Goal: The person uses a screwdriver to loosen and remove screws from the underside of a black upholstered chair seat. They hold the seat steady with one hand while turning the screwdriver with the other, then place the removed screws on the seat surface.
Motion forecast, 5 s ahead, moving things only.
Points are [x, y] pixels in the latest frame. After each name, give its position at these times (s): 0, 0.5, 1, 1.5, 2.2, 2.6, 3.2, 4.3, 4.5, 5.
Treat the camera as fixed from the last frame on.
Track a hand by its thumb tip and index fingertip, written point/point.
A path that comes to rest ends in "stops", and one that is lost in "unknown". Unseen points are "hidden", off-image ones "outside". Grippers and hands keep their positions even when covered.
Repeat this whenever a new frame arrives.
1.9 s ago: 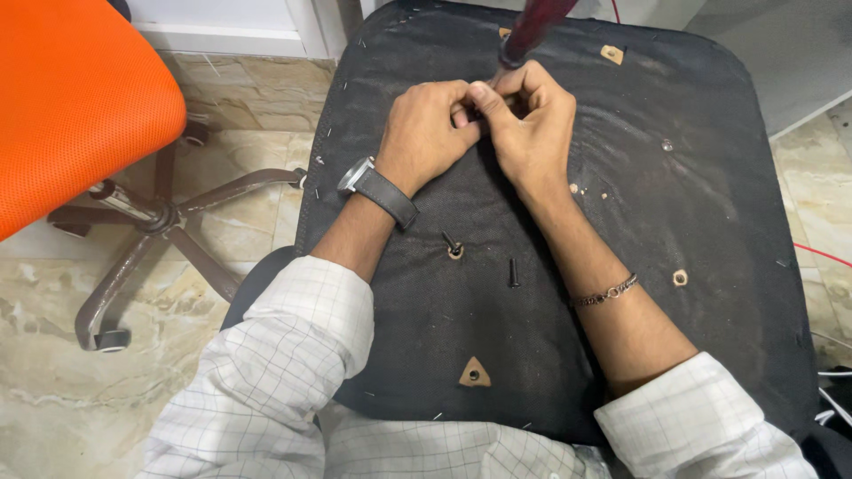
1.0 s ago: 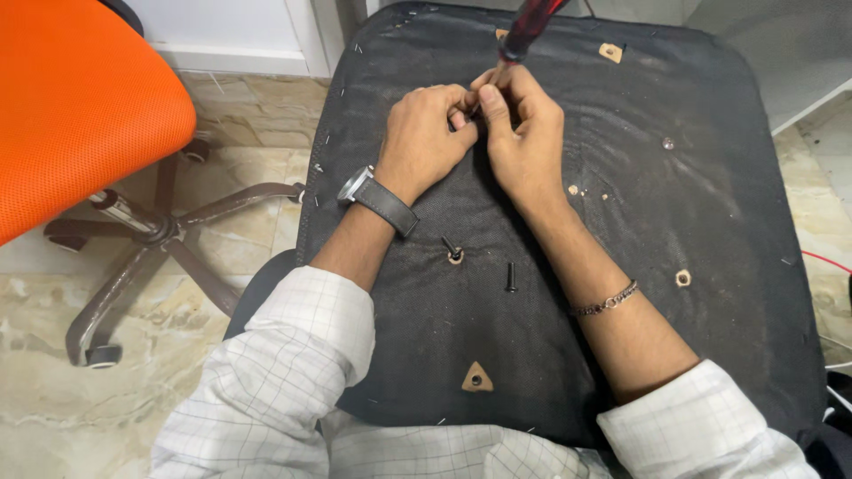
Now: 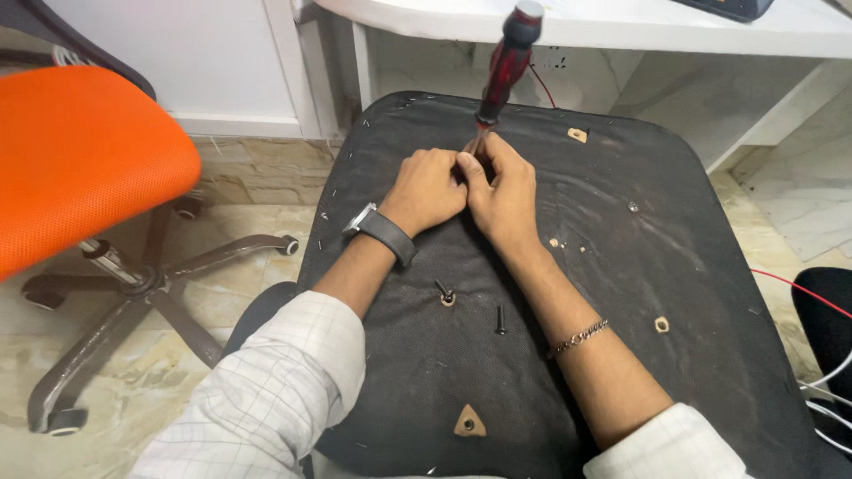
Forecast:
red and black screwdriver: [494, 104] [461, 120] [483, 103] [470, 109] [473, 116] [470, 116] [497, 117] [466, 124] [470, 121] [485, 114]

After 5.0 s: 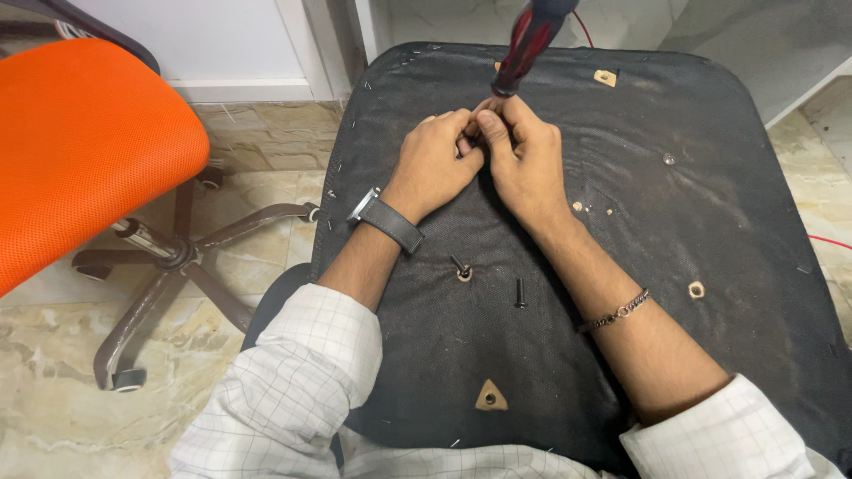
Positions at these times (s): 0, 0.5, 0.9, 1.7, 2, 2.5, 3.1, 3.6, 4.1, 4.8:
red and black screwdriver: [510, 76] [514, 89] [495, 86] [511, 67] [492, 71] [526, 60] [514, 75] [501, 73] [498, 73] [519, 74]
right hand: [483, 112]/[480, 120] [479, 120]/[484, 122] [473, 119]/[488, 122] [488, 112]/[484, 114] [479, 115]/[483, 113] [491, 107]/[492, 107] [480, 115]/[493, 121] [481, 114]/[489, 109] [484, 113]/[491, 115] [486, 108]/[501, 113]

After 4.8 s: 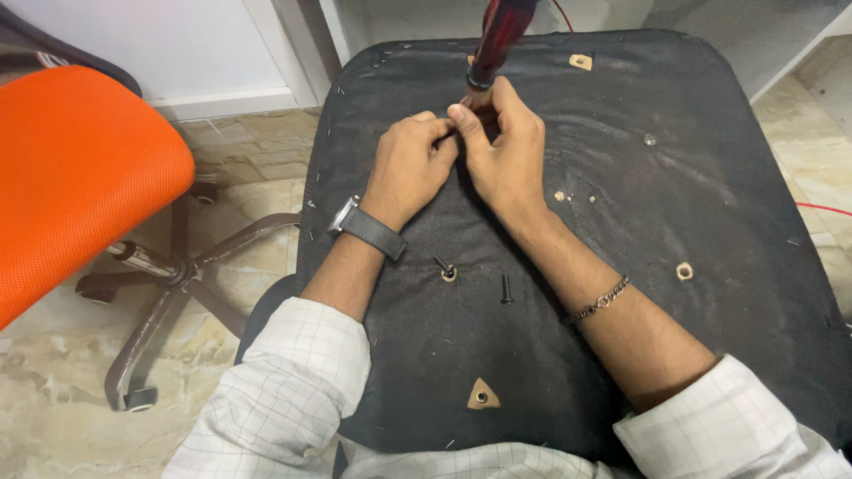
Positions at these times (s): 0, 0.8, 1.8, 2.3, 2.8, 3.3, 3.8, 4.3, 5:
red and black screwdriver: [485, 69] [488, 65] [489, 66] [474, 63] [438, 74] [493, 92] [496, 84] [486, 82] [465, 72]
right hand: [456, 106]/[471, 110] [460, 105]/[457, 102] [466, 102]/[471, 100] [461, 104]/[456, 102] [450, 113]/[450, 109] [451, 109]/[457, 118] [453, 105]/[459, 112] [453, 110]/[465, 110] [447, 106]/[452, 111]

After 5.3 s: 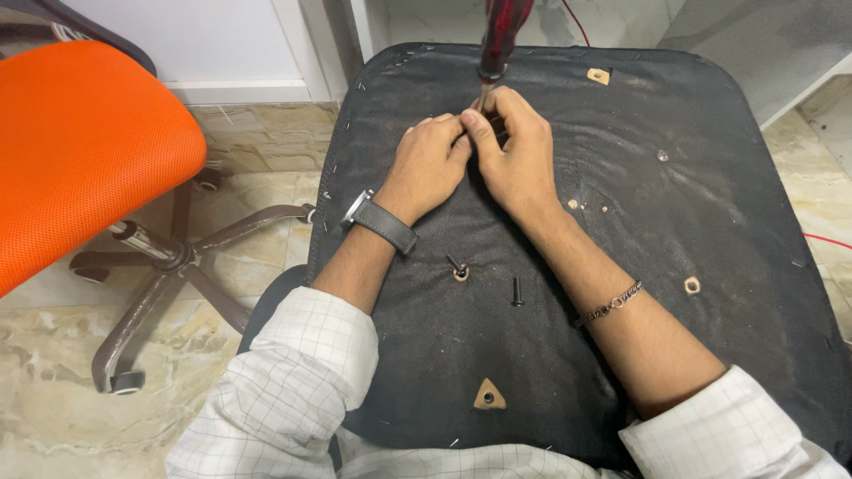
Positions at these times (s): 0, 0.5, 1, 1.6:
red and black screwdriver: [494, 63] [476, 49] [490, 65] [505, 67]

